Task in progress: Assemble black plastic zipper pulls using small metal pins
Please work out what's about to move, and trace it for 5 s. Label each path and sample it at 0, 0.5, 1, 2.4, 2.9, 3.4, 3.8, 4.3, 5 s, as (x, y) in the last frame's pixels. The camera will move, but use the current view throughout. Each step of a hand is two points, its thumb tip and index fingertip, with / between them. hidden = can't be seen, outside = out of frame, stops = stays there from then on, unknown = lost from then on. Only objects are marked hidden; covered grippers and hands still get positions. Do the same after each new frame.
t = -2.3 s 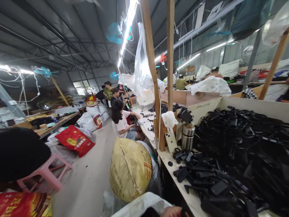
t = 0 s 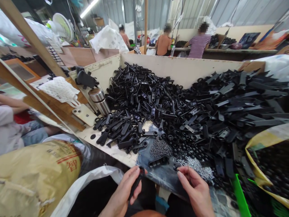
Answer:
black plastic pull with ring end: (136, 182) (139, 179) (138, 179) (142, 182) (132, 188) (130, 189) (124, 189) hidden hidden
black plastic pull with ring end: (158, 162) (158, 162) (158, 162) (158, 162) (158, 162) (158, 162) (158, 162) (158, 162) (164, 160)
left hand: (140, 167)/(143, 173) (141, 167)/(144, 179) (149, 180)/(146, 175) (143, 177)/(148, 169) (133, 184)/(136, 175) (134, 185)/(131, 175) (130, 183)/(122, 178) (100, 197)/(89, 197) (160, 161)/(163, 160)

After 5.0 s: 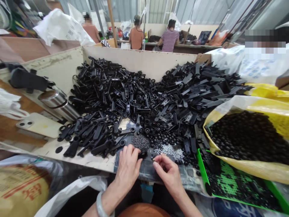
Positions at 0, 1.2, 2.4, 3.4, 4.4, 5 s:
black plastic pull with ring end: (141, 155) (138, 173) (139, 169) (140, 170) (137, 170) (136, 169)
thin metal pin: hidden (145, 175) hidden hidden (146, 171) (142, 170)
left hand: (138, 157)/(141, 156) (140, 177)/(142, 169) (140, 165)/(142, 170) (142, 175)/(145, 171) (143, 168)/(143, 167) (142, 166)/(141, 166)
right hand: (154, 162)/(154, 163) (145, 174)/(144, 175) (151, 169)/(150, 170) (146, 169)/(145, 170) (150, 175)/(142, 165) (150, 175)/(143, 171)

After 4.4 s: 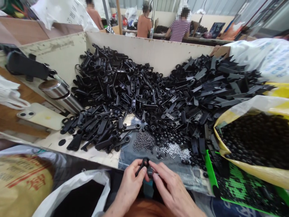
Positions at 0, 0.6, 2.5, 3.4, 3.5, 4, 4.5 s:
black plastic pull with ring end: (142, 167) (141, 166) (139, 158) (142, 149) (141, 150) (144, 152) (146, 153)
flat black plastic cover strip: hidden hidden hidden (151, 152) (149, 158) (150, 158) (149, 156)
left hand: (148, 166)/(148, 164) (147, 164)/(146, 163) (148, 156)/(144, 155) (147, 149)/(142, 142) (146, 148)/(141, 143) (149, 152)/(146, 144) (151, 154)/(149, 149)
right hand: (156, 174)/(148, 163) (156, 173)/(148, 169) (192, 129)/(186, 124) (156, 153)/(157, 154) (153, 159)/(152, 157) (155, 160)/(152, 159) (155, 161)/(156, 166)

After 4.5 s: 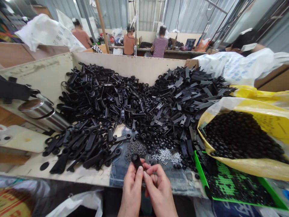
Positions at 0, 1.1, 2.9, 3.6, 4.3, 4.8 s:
black plastic pull with ring end: (138, 164) (102, 156) hidden (138, 173) (137, 181) (137, 188)
small round black plastic insert: hidden hidden (151, 141) (145, 159) (141, 177) hidden
left hand: (142, 165)/(141, 160) (107, 153)/(106, 152) unknown
right hand: (145, 171)/(148, 177) (127, 146)/(125, 140) (150, 149)/(147, 144) (150, 164)/(145, 155) (146, 177)/(139, 176) (147, 185)/(139, 185)

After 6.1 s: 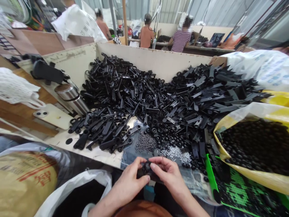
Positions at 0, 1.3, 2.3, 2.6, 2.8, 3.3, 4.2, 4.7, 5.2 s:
black plastic pull with ring end: (145, 169) (150, 152) (150, 152) (143, 154) (142, 155) (141, 158) (151, 163) (150, 167) (150, 162)
thin metal pin: hidden hidden hidden (154, 154) (152, 155) (150, 158) (159, 162) (154, 162) (153, 166)
left hand: (146, 178)/(148, 164) (148, 153)/(149, 156) (145, 154)/(148, 155) (154, 152)/(151, 157) (154, 153)/(151, 158) (151, 157)/(149, 163) (159, 164)/(155, 165) (153, 173)/(152, 162) (153, 172)/(153, 169)
right hand: (150, 164)/(148, 162) (162, 152)/(159, 155) (160, 153)/(158, 157) (158, 153)/(155, 155) (155, 154)/(151, 157) (152, 158)/(150, 161) (162, 164)/(160, 165) (158, 165)/(155, 164) (156, 164)/(154, 170)

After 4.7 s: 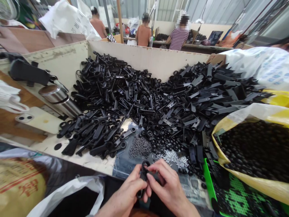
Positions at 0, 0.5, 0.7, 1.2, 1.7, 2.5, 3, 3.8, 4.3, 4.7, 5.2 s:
black plastic pull with ring end: (143, 175) (143, 170) (141, 170) (139, 173) (138, 174) (137, 175) (131, 165) (139, 163) (134, 169) (130, 176) (138, 177)
thin metal pin: (147, 170) (146, 174) (145, 175) (143, 179) (143, 176) (141, 176) (182, 138) (176, 129) (164, 147) (151, 168) (143, 178)
flat black plastic cover strip: hidden hidden hidden hidden hidden hidden hidden hidden (173, 138) (145, 173) hidden
left hand: (146, 183)/(146, 168) (145, 181)/(146, 178) (145, 177)/(146, 177) (144, 175)/(143, 178) (143, 173)/(143, 172) (142, 174)/(142, 173) (137, 163)/(135, 162) (139, 162)/(141, 152) (137, 166)/(137, 157) (136, 175)/(135, 166) (147, 178)/(146, 174)
right hand: (151, 173)/(148, 172) (149, 172)/(147, 178) (148, 174)/(144, 178) (147, 180)/(140, 177) (154, 183)/(143, 175) (148, 183)/(142, 175) (181, 145)/(178, 141) (172, 132)/(172, 136) (174, 145)/(173, 149) (149, 176)/(151, 177) (148, 179)/(142, 182)

